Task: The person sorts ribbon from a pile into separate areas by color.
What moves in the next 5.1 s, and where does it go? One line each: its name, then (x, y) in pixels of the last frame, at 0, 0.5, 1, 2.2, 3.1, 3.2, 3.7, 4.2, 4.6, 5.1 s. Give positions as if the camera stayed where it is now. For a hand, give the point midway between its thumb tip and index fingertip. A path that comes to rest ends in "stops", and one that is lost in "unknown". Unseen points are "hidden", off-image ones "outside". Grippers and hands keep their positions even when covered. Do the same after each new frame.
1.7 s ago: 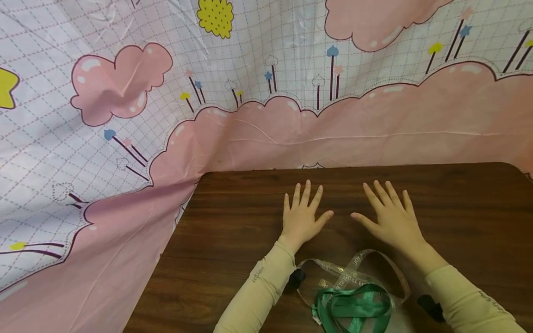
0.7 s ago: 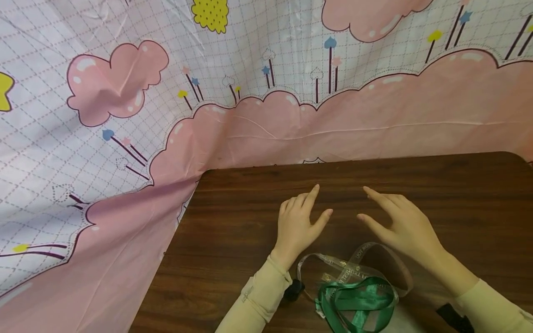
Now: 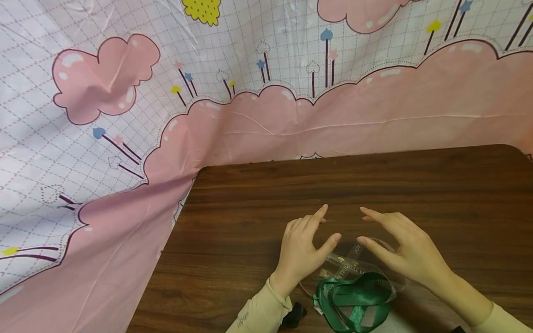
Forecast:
sheer ribbon with white lettering: (356, 250) (356, 250) (356, 250) (357, 263) (358, 246) (358, 244) (366, 231) (363, 227) (362, 222) (359, 216)
left hand: (336, 219) (335, 233) (335, 238) (362, 249) (325, 231) (320, 230) (301, 219) (285, 216) (276, 212) (271, 209)
right hand: (362, 224) (372, 232) (381, 239) (366, 242) (393, 228) (397, 226) (424, 219) (443, 216) (457, 212) (460, 205)

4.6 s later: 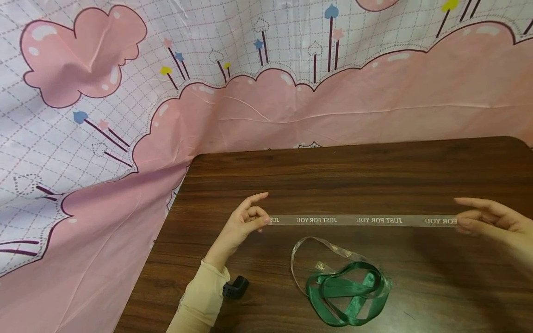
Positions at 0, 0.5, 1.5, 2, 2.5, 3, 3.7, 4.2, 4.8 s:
sheer ribbon with white lettering: (363, 220) (360, 213) (350, 199) (350, 193) (346, 197) stops
left hand: (272, 205) (268, 202) (281, 183) (279, 184) (264, 177) (274, 182) (293, 210) (295, 233) (299, 244)
right hand: (461, 209) (465, 202) (427, 180) (446, 177) (470, 173) (445, 180) (413, 206) (395, 230) (381, 244)

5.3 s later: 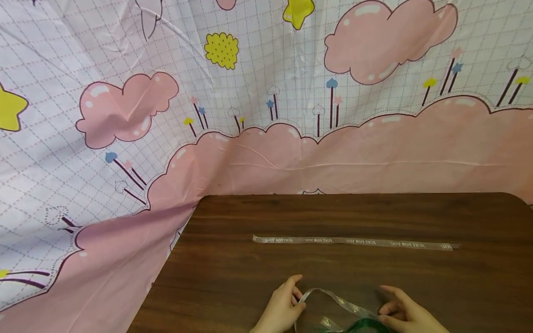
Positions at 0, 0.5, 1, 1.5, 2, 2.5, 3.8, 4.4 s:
sheer ribbon with gold pattern: (338, 300) (339, 300) (344, 299) (348, 284) (355, 271) (360, 256) (356, 239) (350, 238)
left hand: (306, 288) (308, 284) (313, 285) (296, 267) (286, 256) (280, 243) (272, 224) (262, 224)

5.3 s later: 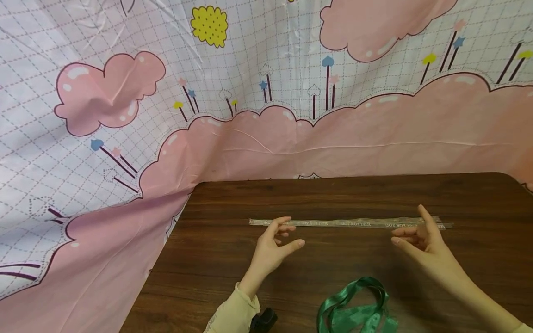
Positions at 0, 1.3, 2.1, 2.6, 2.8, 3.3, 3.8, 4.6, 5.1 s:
green satin ribbon: (355, 285) (355, 285) (351, 293) (348, 291) (347, 287) (348, 284) (359, 281) (361, 277) (363, 270)
left hand: (300, 227) (336, 282) (343, 290) (325, 275) (315, 269) (293, 262) (294, 264) (285, 265) (273, 258)
right hand: (410, 219) (376, 275) (367, 270) (376, 276) (381, 275) (402, 272) (416, 264) (434, 255) (453, 250)

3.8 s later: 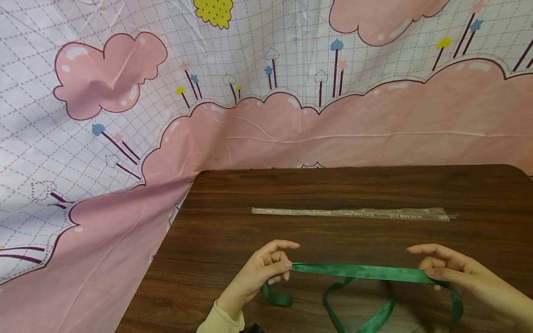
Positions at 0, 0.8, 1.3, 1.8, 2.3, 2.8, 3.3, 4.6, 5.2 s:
green satin ribbon: (362, 271) (365, 267) (367, 260) (371, 258) (373, 260) (375, 260) (371, 250) (369, 237) (368, 235)
left hand: (297, 254) (289, 254) (277, 247) (266, 243) (254, 243) (248, 240) (250, 226) (255, 222) (315, 249)
right hand: (420, 256) (439, 247) (458, 242) (479, 243) (503, 244) (513, 254) (496, 231) (497, 223) (421, 245)

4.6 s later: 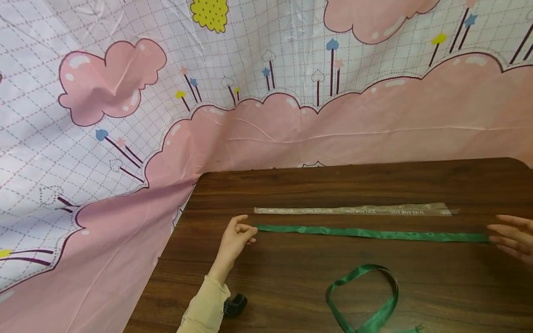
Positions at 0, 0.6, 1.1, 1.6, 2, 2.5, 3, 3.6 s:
left hand: (256, 221) (316, 247) (337, 268) (338, 276) (341, 275) (330, 271) (317, 259) unknown
right hand: (498, 218) (421, 241) (392, 256) (384, 265) (390, 258) (406, 247) (418, 248) unknown

